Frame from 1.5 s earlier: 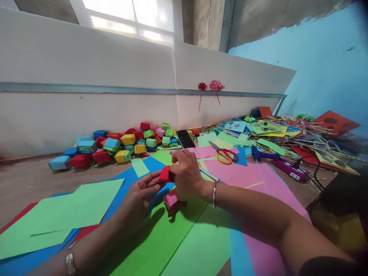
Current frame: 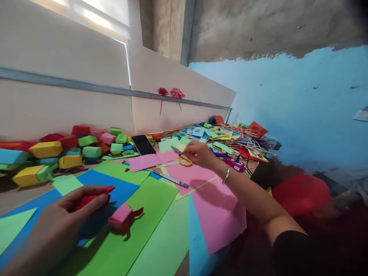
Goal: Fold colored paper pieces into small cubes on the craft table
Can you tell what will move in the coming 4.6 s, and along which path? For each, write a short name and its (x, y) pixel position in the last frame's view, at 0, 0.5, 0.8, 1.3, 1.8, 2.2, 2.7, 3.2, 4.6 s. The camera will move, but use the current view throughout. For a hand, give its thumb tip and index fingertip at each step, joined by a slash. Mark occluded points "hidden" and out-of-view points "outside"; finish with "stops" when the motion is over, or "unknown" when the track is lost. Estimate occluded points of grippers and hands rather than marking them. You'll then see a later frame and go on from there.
red folded paper cube: (93, 198) (87, 200) (85, 200) (87, 201) (89, 203) (89, 202) (90, 201) (87, 202) (101, 194)
blue hot glue gun: (220, 154) (212, 153) (200, 136) (147, 183) (144, 185) (143, 186) (143, 185) (141, 189) (206, 153)
right hand: (186, 157)/(182, 156) (216, 155)/(216, 153) (199, 145)/(197, 144) (146, 196)/(152, 194) (146, 196)/(156, 194) (145, 197)/(156, 196) (145, 196)/(159, 192) (142, 199)/(158, 194) (109, 200)/(99, 196)

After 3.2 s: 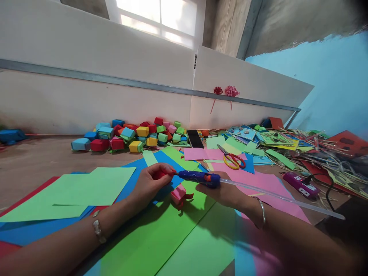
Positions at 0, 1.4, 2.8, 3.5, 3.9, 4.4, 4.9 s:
red folded paper cube: (164, 174) (173, 172) (203, 180) (199, 194) (203, 191) (192, 200) (188, 201)
pink folded paper cube with red tabs: (179, 195) (179, 195) (181, 186) (182, 186) (181, 186) (174, 189) (176, 185)
blue hot glue gun: (202, 179) (268, 162) stops
left hand: (177, 175)/(172, 175) (170, 168)/(171, 164) (178, 190)/(187, 183) (182, 191)/(186, 179) (182, 185)/(185, 179) (175, 184)/(179, 186) (174, 181)/(185, 175)
right hand: (196, 186)/(209, 188) (177, 179)/(171, 173) (206, 193)/(197, 175) (205, 201)/(190, 192) (208, 199)/(195, 191) (199, 206)/(182, 197) (186, 212)/(178, 197)

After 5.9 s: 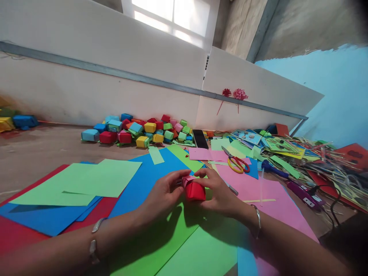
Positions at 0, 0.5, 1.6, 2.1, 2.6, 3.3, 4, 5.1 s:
red folded paper cube: (195, 192) (191, 202) (188, 200) (190, 199) (189, 200) (188, 199) (192, 199) (200, 176)
pink folded paper cube with red tabs: (189, 181) (189, 186) (187, 184) (188, 183) (187, 184) (186, 184) (186, 184) (184, 174)
right hand: (192, 206)/(188, 187) (186, 218)/(190, 193) (181, 203)/(192, 193) (181, 205)/(187, 186) (181, 215)/(189, 188) (182, 213)/(188, 187) (188, 211)/(186, 191) (206, 183)/(197, 169)

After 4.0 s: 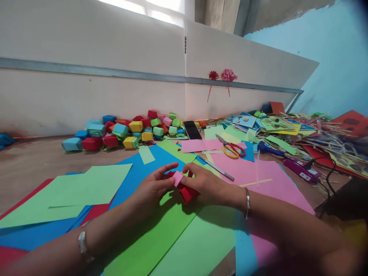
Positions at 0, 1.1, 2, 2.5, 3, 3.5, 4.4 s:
red folded paper cube: (187, 192) (192, 169) (189, 171) (190, 173) (189, 174) (186, 176) (183, 174)
pink folded paper cube with red tabs: (178, 179) (175, 170) (177, 175) (176, 175) (175, 177) (175, 177) (180, 173)
left hand: (181, 179)/(177, 165) (179, 171)/(177, 165) (180, 175)/(182, 169) (180, 173)/(180, 171) (180, 172)/(178, 172) (179, 172)/(177, 169) (179, 183)/(178, 175)
right hand: (184, 204)/(179, 185) (198, 174)/(187, 162) (190, 169)/(185, 161) (187, 184)/(182, 164) (187, 184)/(181, 167) (185, 185)/(178, 167) (181, 184)/(181, 169)

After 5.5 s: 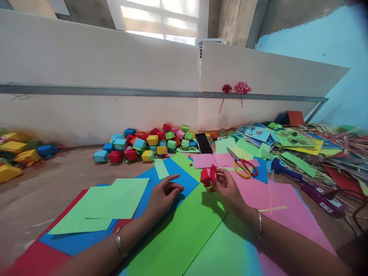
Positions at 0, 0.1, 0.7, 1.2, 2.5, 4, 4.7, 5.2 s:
red folded paper cube: (206, 176) (205, 176) (165, 120) (150, 129) hidden hidden hidden hidden
pink folded paper cube with red tabs: (213, 174) (212, 172) (167, 116) hidden hidden hidden hidden hidden
left hand: (181, 187)/(180, 177) (182, 189)/(179, 174) (184, 200)/(184, 176) (178, 196)/(186, 181) (187, 201)/(181, 193) (193, 217)/(192, 225) (192, 217)/(193, 224) (193, 221)/(196, 225)
right hand: (211, 178)/(214, 171) (212, 177)/(211, 173) (169, 125)/(163, 114) (145, 129)/(145, 125) (187, 207)/(185, 211) (189, 154)/(189, 155) (205, 159)/(202, 160) unknown

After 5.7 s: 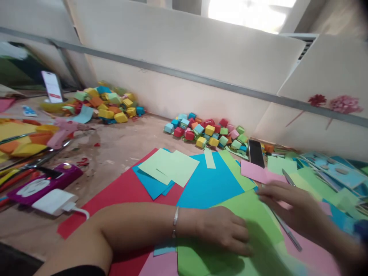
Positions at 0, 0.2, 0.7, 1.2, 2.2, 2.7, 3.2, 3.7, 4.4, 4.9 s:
light green paper square: (181, 167) (181, 167) (184, 168) (209, 185) (226, 202) (236, 204) (233, 201) (236, 198) (238, 211) (243, 213)
left hand: (241, 255)/(243, 253) (238, 257)/(237, 257) (241, 264)/(239, 258) (253, 259)/(255, 252) (239, 190)/(223, 178) (237, 188)/(228, 191) (233, 184)/(227, 182) (238, 177)/(232, 185) (242, 210)/(239, 204) (245, 213)/(237, 218)
right hand: (241, 191)/(237, 191) (197, 168)/(195, 160) (194, 178)/(188, 171) (248, 212)/(247, 217) (253, 210)/(249, 206) (261, 202)/(257, 201) (257, 203)/(252, 184) (262, 208)/(255, 196) (267, 216)/(251, 194) (258, 207)/(261, 217)

